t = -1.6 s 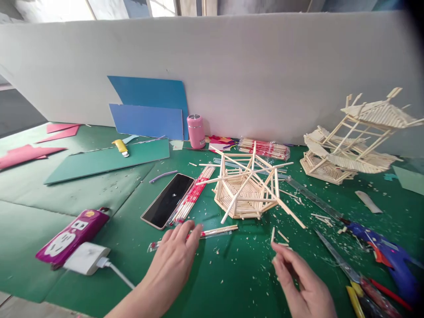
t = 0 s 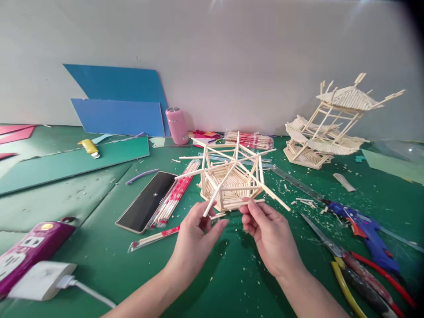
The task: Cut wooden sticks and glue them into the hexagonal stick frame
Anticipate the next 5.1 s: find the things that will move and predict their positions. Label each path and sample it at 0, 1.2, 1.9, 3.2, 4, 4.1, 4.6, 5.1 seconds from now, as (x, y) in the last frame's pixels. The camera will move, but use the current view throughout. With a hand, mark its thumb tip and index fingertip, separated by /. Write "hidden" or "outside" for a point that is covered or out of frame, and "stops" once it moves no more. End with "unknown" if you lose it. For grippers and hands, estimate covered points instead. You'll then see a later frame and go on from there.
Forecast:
hexagonal stick frame: (231, 179) (231, 177) (231, 168) (226, 164) (227, 166) stops
short wooden stick: (246, 203) (238, 191) (238, 163) (232, 158) (233, 158) (233, 159) (233, 162) (232, 166)
left hand: (225, 220)/(221, 206) (228, 196)/(230, 202) (229, 162)/(229, 177) (225, 164)/(229, 169) (228, 164)/(233, 158) (227, 164)/(233, 157) (221, 167)/(230, 164) (219, 170)/(228, 168)
right hand: (248, 204)/(242, 204) (248, 189)/(242, 192) (247, 157)/(242, 163) (237, 154)/(229, 167) (241, 155)/(230, 167) (241, 155)/(230, 168) (239, 159)/(230, 170) (238, 164)/(228, 174)

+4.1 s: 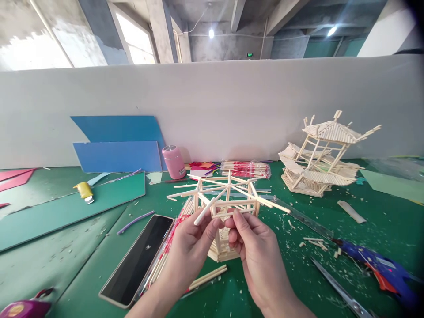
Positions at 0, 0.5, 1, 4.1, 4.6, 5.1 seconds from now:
short wooden stick: (231, 214) (231, 216) (230, 221) (264, 309) (251, 296) (245, 300)
red and yellow handled scissors: (351, 302) (351, 302) (351, 302) hidden hidden outside
left hand: (224, 222)/(230, 211) (218, 224)/(228, 218) (217, 229)/(226, 223) (268, 303)/outside (253, 293)/(258, 317) (249, 296)/(255, 301)
right hand: (238, 210)/(227, 223) (236, 213)/(228, 225) (236, 218)/(227, 230) unknown

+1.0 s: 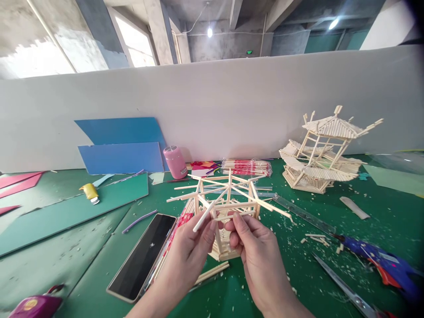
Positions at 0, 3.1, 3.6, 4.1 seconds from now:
short wooden stick: (230, 217) (265, 302) (251, 290) (246, 293)
red and yellow handled scissors: (356, 300) hidden hidden outside
left hand: (217, 225)/(227, 220) (268, 296)/(268, 317) (254, 287)/(259, 310) (250, 290)/(256, 294)

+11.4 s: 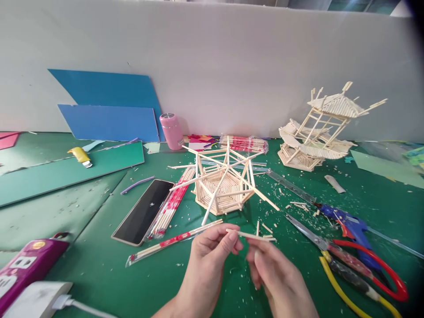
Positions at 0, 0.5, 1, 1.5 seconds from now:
short wooden stick: (250, 236) (241, 211) (232, 203) (231, 199)
left hand: (238, 231)/(241, 232) (213, 225)/(211, 231) (223, 207)/(228, 205) (225, 207)/(232, 202)
right hand: (252, 256)/(241, 247) (244, 208)/(234, 210) (234, 199)/(226, 203) (233, 197)/(225, 202)

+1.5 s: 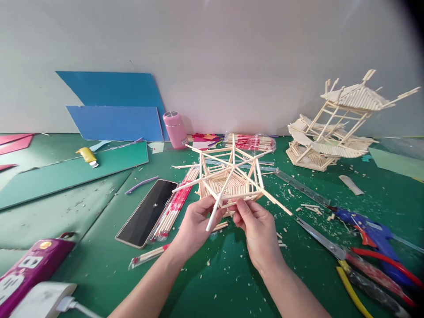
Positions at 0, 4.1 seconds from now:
short wooden stick: (237, 201) (240, 256)
left hand: (231, 210)/(238, 205) (246, 258)/(252, 278)

